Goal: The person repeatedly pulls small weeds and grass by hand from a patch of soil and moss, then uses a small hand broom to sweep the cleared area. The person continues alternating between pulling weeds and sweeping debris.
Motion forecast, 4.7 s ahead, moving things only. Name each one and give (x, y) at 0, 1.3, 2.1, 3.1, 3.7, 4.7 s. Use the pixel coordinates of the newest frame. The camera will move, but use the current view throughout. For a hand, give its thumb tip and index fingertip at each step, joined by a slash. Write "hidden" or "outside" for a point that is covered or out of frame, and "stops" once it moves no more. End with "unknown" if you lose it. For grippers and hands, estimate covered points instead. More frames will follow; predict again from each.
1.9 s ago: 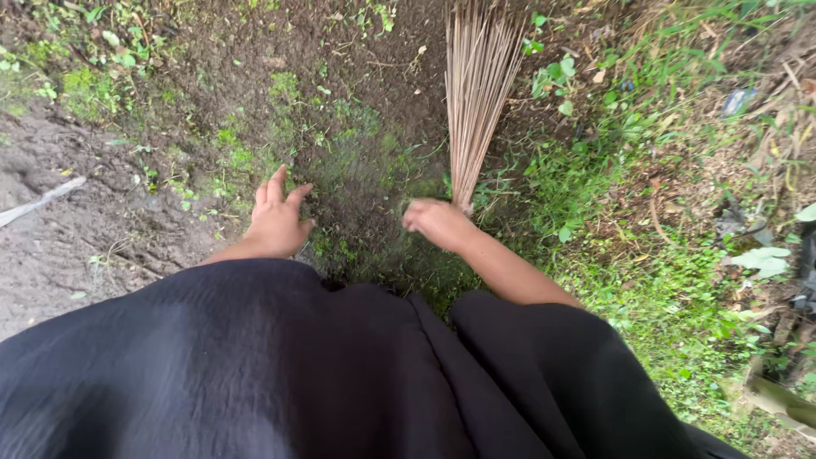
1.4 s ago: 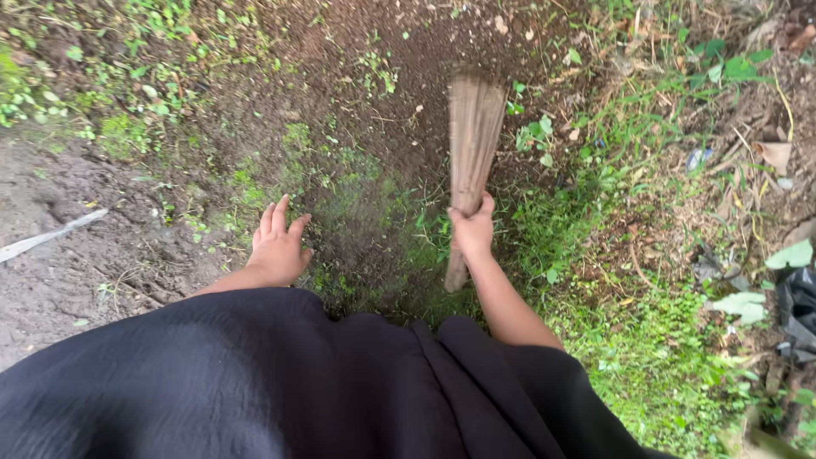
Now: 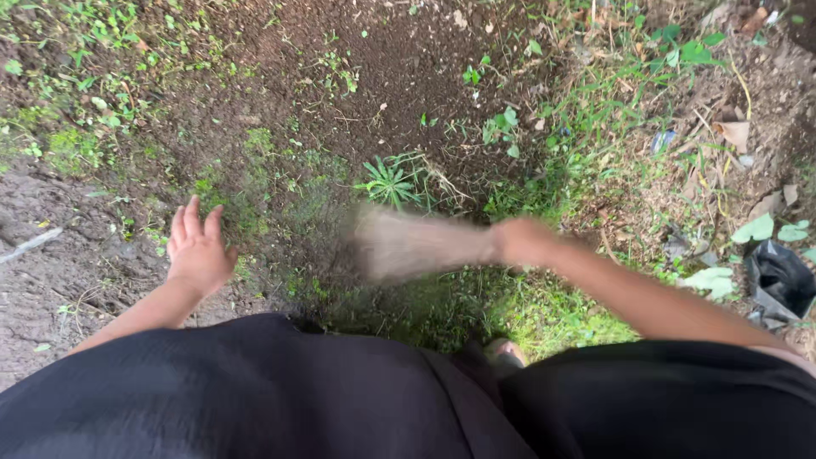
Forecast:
stick hand broom: (453, 244) (656, 184) (399, 243) (438, 48) (166, 187) (163, 209)
star-shaped leafy sprig: (388, 182) (388, 182) (388, 182) outside outside outside
left hand: (235, 249)/(214, 204) (234, 250)/(210, 203) (226, 287)/(192, 243) (245, 362)/(235, 333) (236, 350)/(251, 330) (62, 232)/(70, 219)
right hand: (488, 259)/(490, 254) (675, 215)/(668, 203) (457, 236)/(473, 226) (443, 102)/(470, 93) (206, 231)/(229, 219) (223, 240)/(228, 234)

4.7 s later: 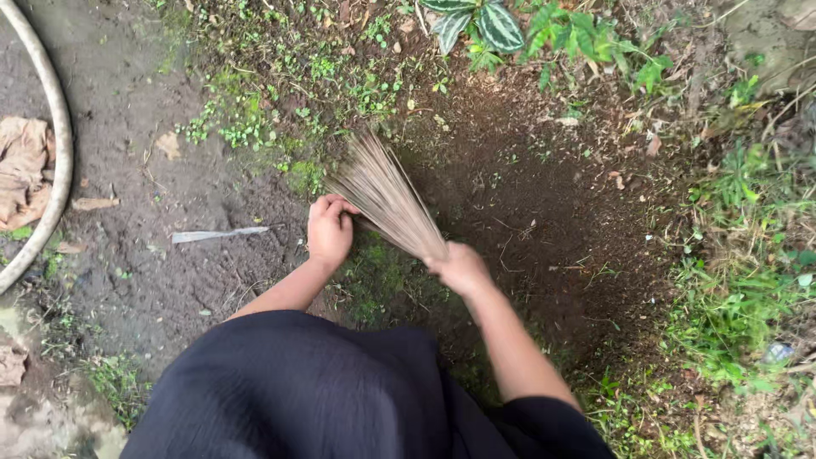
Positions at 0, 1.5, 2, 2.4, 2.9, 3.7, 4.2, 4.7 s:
stick hand broom: (405, 219) (435, 202) (489, 215) (560, 254) (620, 337) outside (797, 399) outside
left hand: (343, 216)/(353, 208) (359, 190)/(329, 156) (364, 194)/(332, 158) (416, 171)/(388, 131) (492, 140)/(481, 96) (624, 288)/(679, 240) (591, 336)/(586, 294) (578, 340)/(571, 301)
right hand: (441, 258)/(443, 254) (467, 242)/(471, 233) (512, 247)/(520, 241) (596, 288)/(608, 289) (674, 366)/(681, 377) outside (734, 430)/(755, 408) (648, 344)/(660, 346)

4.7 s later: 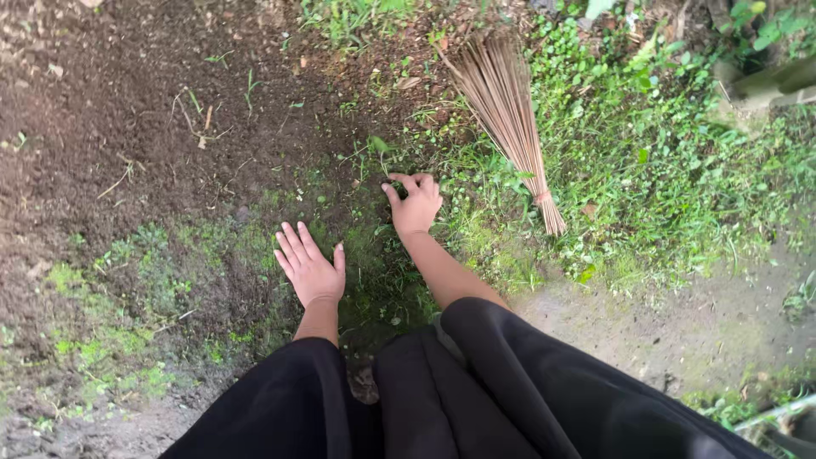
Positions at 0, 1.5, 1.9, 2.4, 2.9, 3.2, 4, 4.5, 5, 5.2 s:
handful of leafy weeds: (379, 150) (379, 149) (343, 204) (407, 152) (419, 117) (434, 76) (283, 117) (284, 72) (227, 128) (281, 99)
right hand: (385, 186)/(395, 177) (359, 160)/(358, 157) (365, 203)/(359, 194) (409, 168)/(418, 156) (426, 129)/(441, 115) (418, 98)/(415, 99) (299, 114)/(302, 106) (292, 102)/(302, 103) (244, 126)/(250, 118) (282, 120)/(282, 115)

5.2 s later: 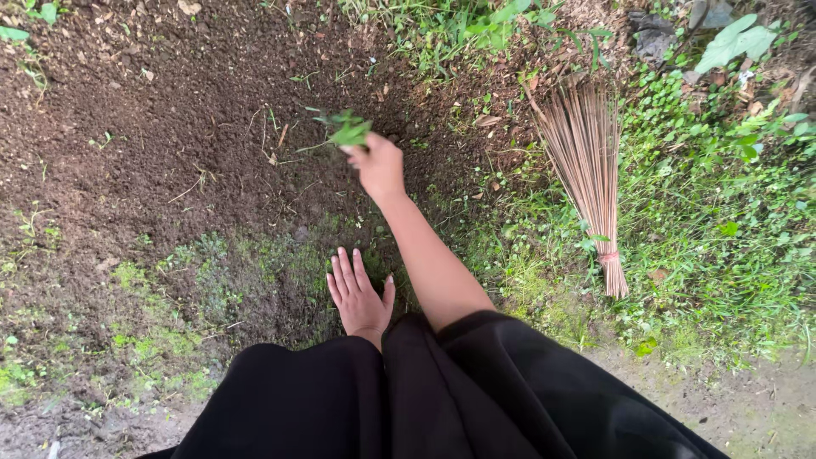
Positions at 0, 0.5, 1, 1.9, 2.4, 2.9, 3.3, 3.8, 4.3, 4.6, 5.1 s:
handful of leafy weeds: (347, 130) (405, 151) (482, 169) (503, 108) (470, 124) hidden hidden hidden hidden hidden hidden
small weed tuft: hidden hidden hidden hidden hidden hidden hidden (485, 183) (549, 157) hidden hidden
left hand: (388, 274)/(352, 249) (386, 273)/(352, 249) (387, 274)/(353, 250) (388, 274)/(354, 250) (388, 272)/(354, 248) (391, 272)/(357, 247) (392, 272)/(359, 247) (395, 264)/(360, 238) (393, 263)/(358, 238) (399, 259)/(365, 234) (487, 263)/(459, 226)
right hand: (346, 150)/(346, 145) (413, 154)/(423, 143) (474, 158)/(497, 146) (496, 105)/(495, 88) (490, 127)/(484, 123) (500, 200)/(520, 187) (530, 183)/(528, 179) (482, 189)/(480, 188) (568, 166)/(565, 157) (594, 237)/(582, 230) (564, 225)/(563, 217)

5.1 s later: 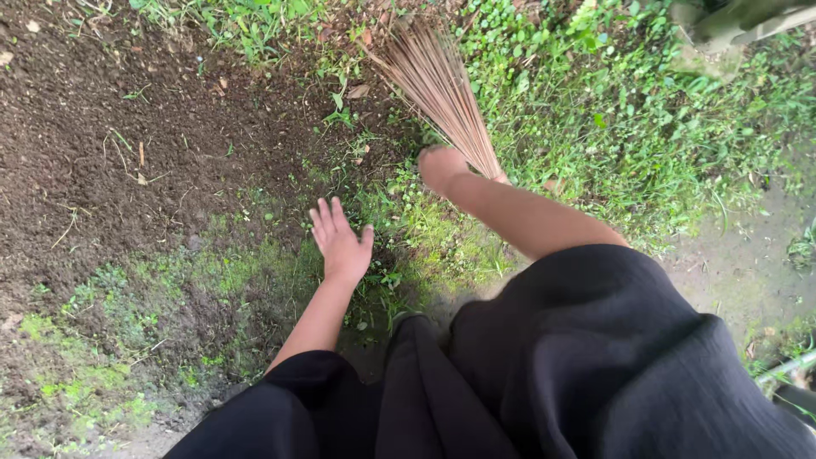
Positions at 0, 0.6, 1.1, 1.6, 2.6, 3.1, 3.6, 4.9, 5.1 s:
clump of grass and weeds: hidden hidden (397, 152) (374, 123) (395, 192) (387, 171) (400, 259) hidden hidden
left hand: (367, 226)/(328, 199) (390, 216)/(376, 167) (372, 195)/(371, 188) (341, 197)/(338, 194) (362, 269)/(338, 240) (377, 319)/(379, 294) (352, 262)/(350, 258) (326, 265)/(325, 260) (353, 322)/(352, 301)
right hand: (438, 167)/(437, 159) (410, 186)/(415, 180) (399, 172)/(403, 158) (364, 139)/(374, 135) (400, 226)/(410, 212) (399, 194)/(405, 197) (411, 289)/(410, 278) (392, 344)/(368, 335) (396, 303)/(383, 303)

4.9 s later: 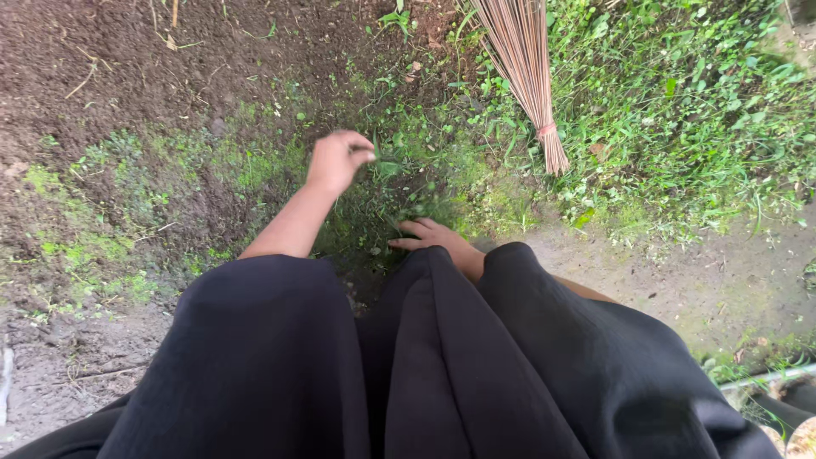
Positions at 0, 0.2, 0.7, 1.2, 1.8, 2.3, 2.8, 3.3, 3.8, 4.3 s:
left hand: (371, 159)/(370, 153) (385, 223)/(387, 203) (385, 235)/(388, 230) (386, 197)/(390, 193) (366, 202)/(381, 175) (363, 207)/(376, 186) (357, 190)/(371, 164) (342, 170)/(348, 136) (344, 172)/(349, 138) (347, 178)/(354, 149)
right hand: (419, 252)/(399, 237) (432, 215)/(419, 212) (458, 194)/(446, 192) (387, 235)/(402, 213) (397, 228)/(399, 213) (416, 240)/(428, 228) (387, 238)/(395, 232) (366, 231)/(366, 219) (403, 171)/(399, 164) (401, 177)/(408, 180)

